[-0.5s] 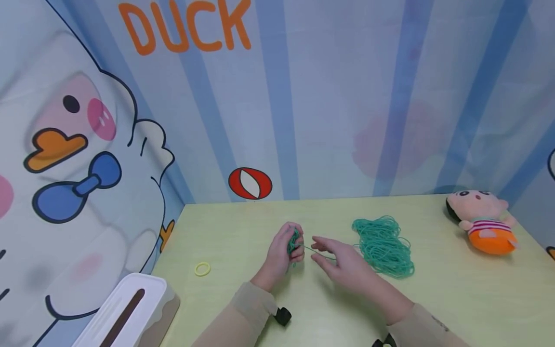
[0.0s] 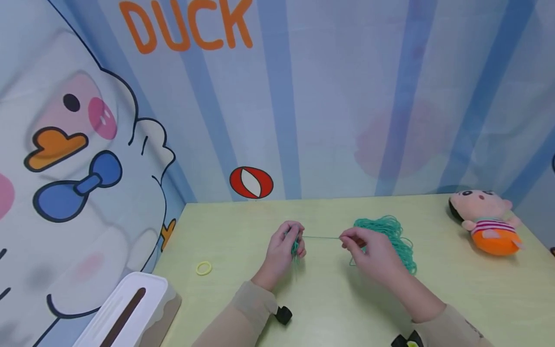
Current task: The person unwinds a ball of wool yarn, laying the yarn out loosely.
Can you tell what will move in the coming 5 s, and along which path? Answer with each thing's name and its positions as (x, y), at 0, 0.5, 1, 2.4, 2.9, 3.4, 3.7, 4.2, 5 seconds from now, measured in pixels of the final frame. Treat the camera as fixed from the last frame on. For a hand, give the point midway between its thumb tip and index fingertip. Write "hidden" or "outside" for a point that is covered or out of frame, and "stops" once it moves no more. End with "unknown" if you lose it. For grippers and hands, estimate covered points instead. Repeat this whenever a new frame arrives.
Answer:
green wool yarn: (387, 234) (376, 245) (383, 246) (369, 245) (383, 247) (382, 246) (388, 238) (388, 243) (382, 248)
right hand: (335, 235) (373, 225) (402, 238) (355, 227) (393, 233) (387, 247) (337, 234) (325, 236) (390, 239)

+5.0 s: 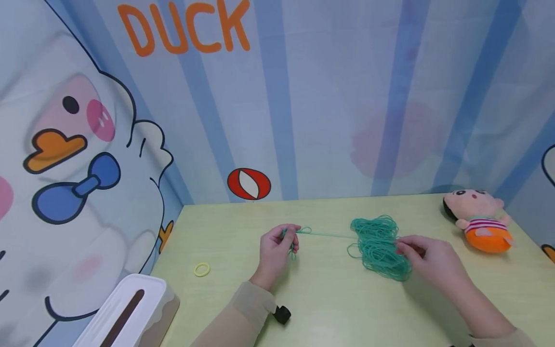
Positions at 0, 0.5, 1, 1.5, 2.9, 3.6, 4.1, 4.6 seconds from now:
green wool yarn: (379, 247) (380, 246) (381, 246) (377, 228) (379, 246) (381, 247) (361, 247) (379, 247)
left hand: (297, 223) (303, 229) (306, 230) (301, 225) stops
right hand: (386, 238) (389, 251) (316, 239) (341, 231) (384, 253) (307, 239) (343, 223) (377, 224)

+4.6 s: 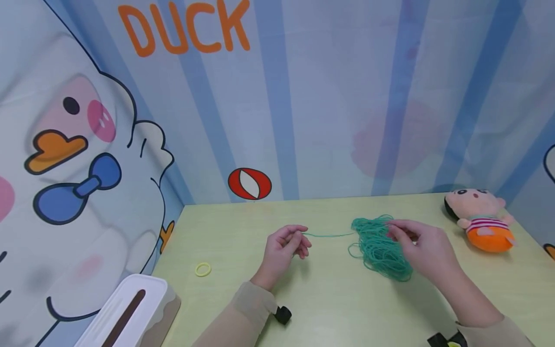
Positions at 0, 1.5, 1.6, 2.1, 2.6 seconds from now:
right hand: (378, 223) (320, 239) (324, 236) (362, 233) unknown

